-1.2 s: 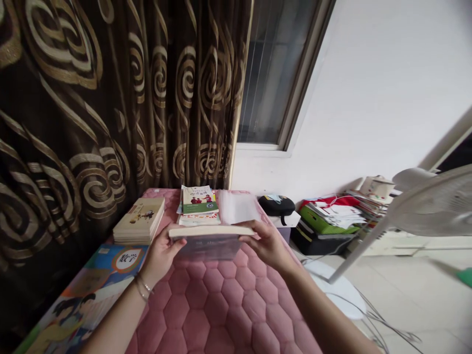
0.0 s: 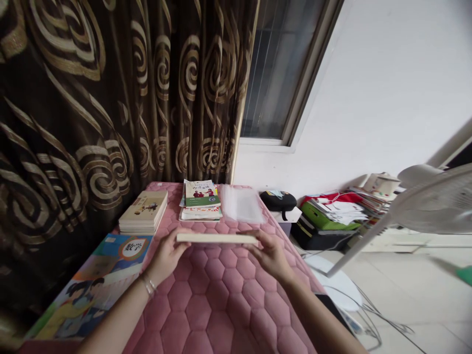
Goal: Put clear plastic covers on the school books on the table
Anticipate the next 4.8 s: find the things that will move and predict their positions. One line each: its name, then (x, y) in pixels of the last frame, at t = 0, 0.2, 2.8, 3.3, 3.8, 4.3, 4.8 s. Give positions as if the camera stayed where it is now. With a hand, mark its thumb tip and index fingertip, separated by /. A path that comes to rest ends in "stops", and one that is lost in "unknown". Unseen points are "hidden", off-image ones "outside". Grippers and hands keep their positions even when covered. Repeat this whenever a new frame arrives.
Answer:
teal book: (217, 239) (219, 249) (106, 290) (107, 288) stops
left hand: (190, 240)/(192, 235) (193, 205)/(195, 198) (89, 270)/(81, 285) (78, 274)/(82, 277) (80, 276)/(81, 275) (79, 276)/(82, 277) (95, 265)/(97, 254)
right hand: (244, 244)/(243, 237) (249, 209)/(248, 208) (138, 272)/(140, 281) unknown

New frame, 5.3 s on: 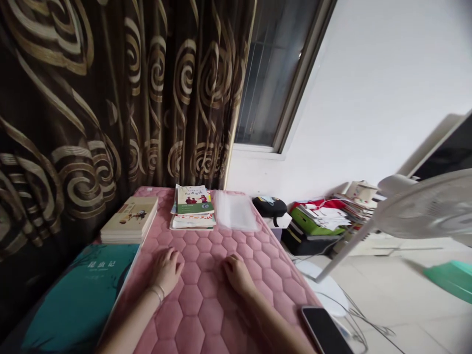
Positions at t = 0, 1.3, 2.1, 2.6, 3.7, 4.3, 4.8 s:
clear plastic book cover: hidden (235, 240) (231, 277) (227, 316) (206, 295) (200, 290) (200, 290)
left hand: (180, 262)/(180, 253) (179, 262)/(180, 253) (160, 247)/(171, 253) (182, 269)/(176, 262) (148, 268)/(153, 258) (214, 302)/(217, 277) (194, 298)/(199, 273)
right hand: (227, 261)/(221, 266) (253, 225)/(248, 224) unknown

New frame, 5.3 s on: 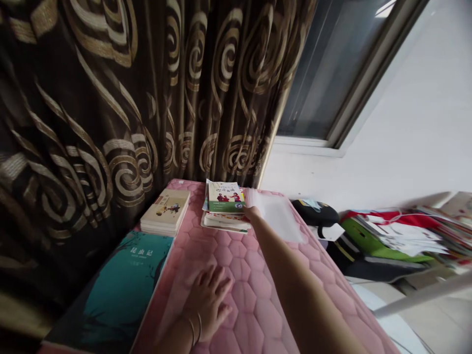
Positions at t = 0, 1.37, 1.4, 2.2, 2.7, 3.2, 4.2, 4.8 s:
green and cream book with red figures: (226, 198) (228, 202) (230, 202) (283, 306) (283, 307) (285, 310) (285, 314) (284, 314)
left hand: (229, 309)/(234, 280) (229, 307)/(233, 279) (229, 307)/(232, 279) (229, 302)/(233, 280) outside/(246, 296) outside/(247, 301) outside/(246, 305) outside/(246, 302)
right hand: (240, 206)/(243, 210) (242, 206)/(245, 211) (245, 207)/(249, 214) (310, 330)/outside (308, 300)/(311, 319) (310, 305)/(313, 322) (310, 308)/(310, 322) (310, 310)/(309, 321)

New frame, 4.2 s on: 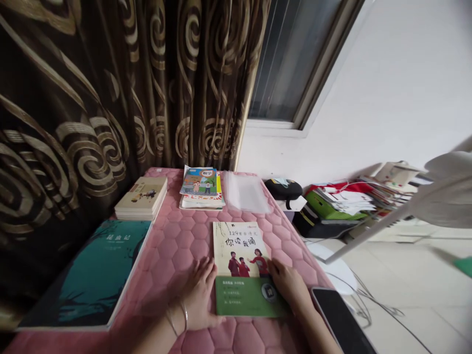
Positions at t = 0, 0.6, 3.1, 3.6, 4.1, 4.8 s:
clear plastic book cover: (206, 270) (206, 270) (210, 230) (211, 226) (207, 226) (205, 227)
green and cream book with red figures: (246, 266) (245, 267) hidden hidden (210, 273) (210, 271)
left hand: (223, 324)/(218, 267) (221, 323)/(218, 266) (204, 194)/(209, 196) (205, 192)/(210, 194) (211, 214)/(217, 204) (190, 322)/(207, 284)

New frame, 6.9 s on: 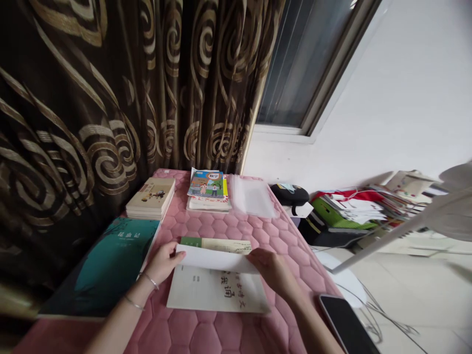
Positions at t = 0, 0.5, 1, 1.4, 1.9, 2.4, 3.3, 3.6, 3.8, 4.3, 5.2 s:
clear plastic book cover: (214, 227) (214, 227) (218, 219) (214, 213) (212, 221) (216, 220) (218, 216) stops
left hand: (187, 252)/(185, 253) (188, 223)/(185, 225) (196, 203)/(194, 203) (191, 211)/(186, 216) (191, 233)/(188, 218) (191, 232)/(189, 221) (191, 229)/(187, 221) stops
right hand: (250, 253)/(248, 259) (196, 252)/(195, 238) (197, 251)/(192, 237) (201, 253)/(190, 239) (201, 256)/(188, 241) (203, 249)/(198, 243) (246, 233)/(255, 222) (247, 233)/(254, 222) (248, 233)/(251, 230) (248, 233)/(252, 234) (253, 233)/(255, 234)

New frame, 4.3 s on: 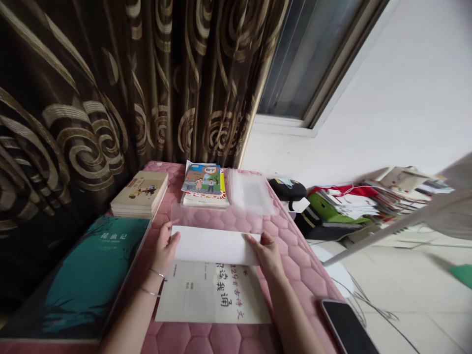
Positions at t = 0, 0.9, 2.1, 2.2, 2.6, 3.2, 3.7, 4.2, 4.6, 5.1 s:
clear plastic book cover: (215, 217) (215, 217) (214, 215) (214, 214) (214, 214) (214, 212) (214, 211) stops

